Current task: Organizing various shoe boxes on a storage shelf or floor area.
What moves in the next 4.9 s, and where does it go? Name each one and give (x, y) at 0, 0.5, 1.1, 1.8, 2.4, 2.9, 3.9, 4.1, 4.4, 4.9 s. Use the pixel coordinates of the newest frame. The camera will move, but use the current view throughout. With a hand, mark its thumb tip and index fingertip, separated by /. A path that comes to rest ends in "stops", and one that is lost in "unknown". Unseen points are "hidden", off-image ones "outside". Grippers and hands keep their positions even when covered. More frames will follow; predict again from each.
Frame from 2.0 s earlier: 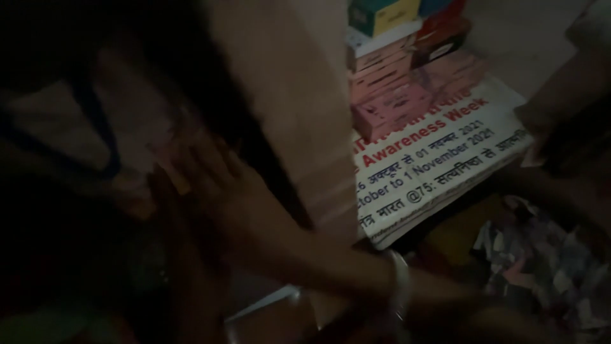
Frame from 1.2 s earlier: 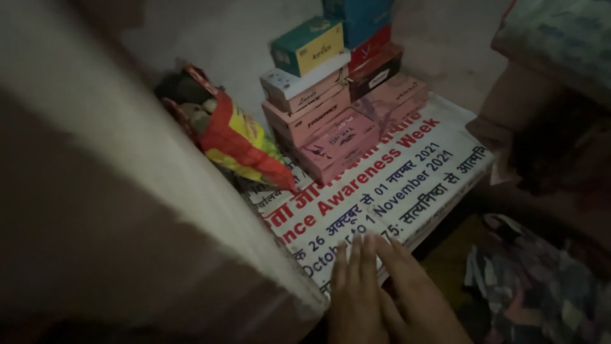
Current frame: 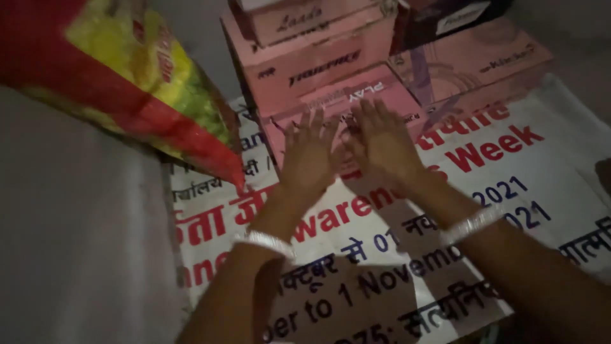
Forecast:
left hand: (340, 147)/(332, 114) (319, 139)/(302, 111) (314, 148)/(302, 122) (314, 154)/(301, 129) (314, 155)/(302, 131) (315, 164)/(300, 134) (309, 144)/(298, 122) (300, 139)/(295, 122) (298, 143)/(290, 124) (291, 139)/(290, 119)
right hand: (349, 140)/(358, 107) (336, 136)/(336, 107) (337, 138)/(335, 113) (337, 145)/(332, 120) (331, 148)/(326, 128) (335, 156)/(329, 126) (325, 140)/(331, 116) (324, 134)/(329, 114) (320, 144)/(320, 118) (323, 137)/(320, 105)

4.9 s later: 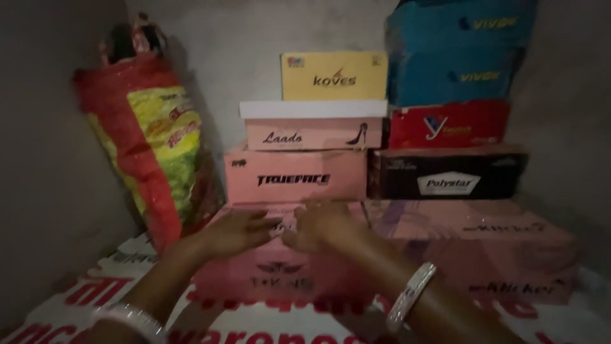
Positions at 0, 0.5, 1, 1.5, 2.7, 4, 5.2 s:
left hand: (262, 240)/(275, 226) (260, 239)/(269, 226) (261, 234)/(269, 221) (254, 238)/(266, 225) (260, 240)/(266, 223) (234, 131)/(239, 98) (289, 107)/(274, 83)
right hand: (284, 237)/(301, 214) (281, 237)/(298, 218) (276, 235)/(297, 216) (270, 234)/(292, 215) (277, 239)/(294, 224) (288, 133)/(291, 120) (341, 84)/(361, 74)

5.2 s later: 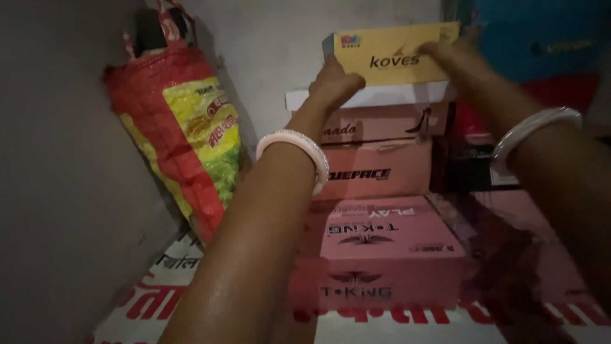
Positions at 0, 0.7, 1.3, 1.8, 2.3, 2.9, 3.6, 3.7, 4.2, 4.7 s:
yellow and teal Koves shoe box: (391, 55) (394, 46) (353, 137) (324, 192) (295, 214) (249, 230) (203, 313) (199, 323) (194, 321) (172, 306)
left hand: (360, 87)/(336, 61) (334, 7)/(311, 20) (280, 128)/(247, 121) (238, 197)/(224, 175) (191, 234)/(189, 206) (99, 290)/(122, 246) outside outside outside/(10, 330) (299, 275)/(290, 220)
right hand: (420, 52)/(443, 36) (448, 22)/(452, 26) (418, 112)/(456, 83) (374, 193)/(413, 161) (323, 230)/(365, 195) (255, 278)/(313, 222) outside/(246, 314) outside/(241, 323) outside/(204, 343) (324, 319)/(329, 248)

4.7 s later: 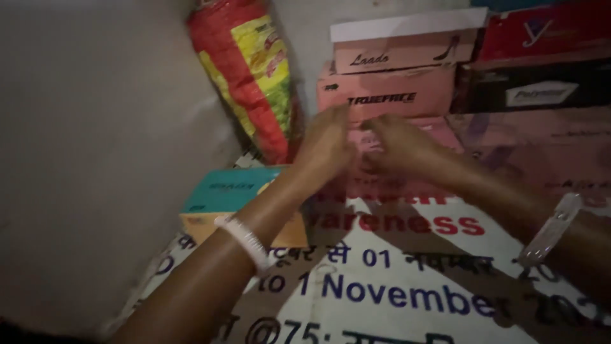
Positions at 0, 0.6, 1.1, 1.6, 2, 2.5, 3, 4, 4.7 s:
stack of two blue Vivok shoe boxes: (530, 4) (530, 4) outside outside outside outside outside outside (509, 22)
left hand: (349, 140)/(345, 107) outside outside outside outside unknown
right hand: (363, 160)/(367, 127) (574, 2)/outside outside outside outside outside outside outside outside

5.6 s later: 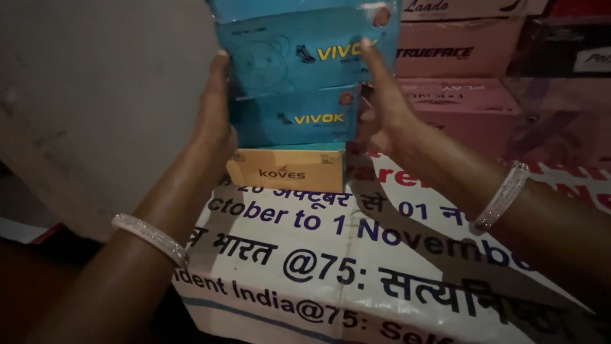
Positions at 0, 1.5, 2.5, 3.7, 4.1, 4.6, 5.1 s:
stack of two blue Vivok shoe boxes: (301, 72) (270, 75) (334, 90) stops
pink Laado shoe box with white lid: (468, 10) (468, 10) (468, 10) (468, 10) (468, 10) outside outside
left hand: (225, 56)/(239, 61) (234, 63)/(193, 59) (443, 134)/(434, 73) (577, 68)/(580, 9) (565, 5)/outside outside outside
right hand: (373, 49)/(370, 64) (313, 85)/(353, 48) (436, 146)/(440, 97) (600, 85)/outside (597, 26)/outside outside outside

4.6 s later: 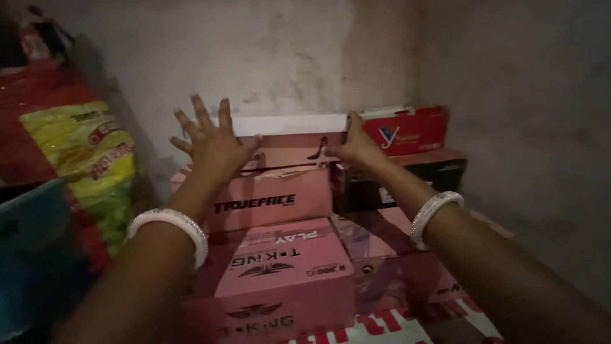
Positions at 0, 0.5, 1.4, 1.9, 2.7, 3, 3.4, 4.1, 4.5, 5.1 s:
pink Laado shoe box with white lid: (284, 140) (271, 151) (252, 222) outside outside outside outside outside stops
left hand: (261, 140)/(221, 102) (216, 128)/(182, 116) (137, 195)/(108, 190) outside/(8, 332) outside outside outside outside (339, 295)/(316, 249) (344, 210)/(330, 181)
right hand: (323, 153)/(351, 110) (317, 142)/(343, 121) (376, 188)/(382, 184) (405, 321)/(395, 272) outside outside outside outside (368, 309)/(367, 252) (390, 227)/(388, 192)

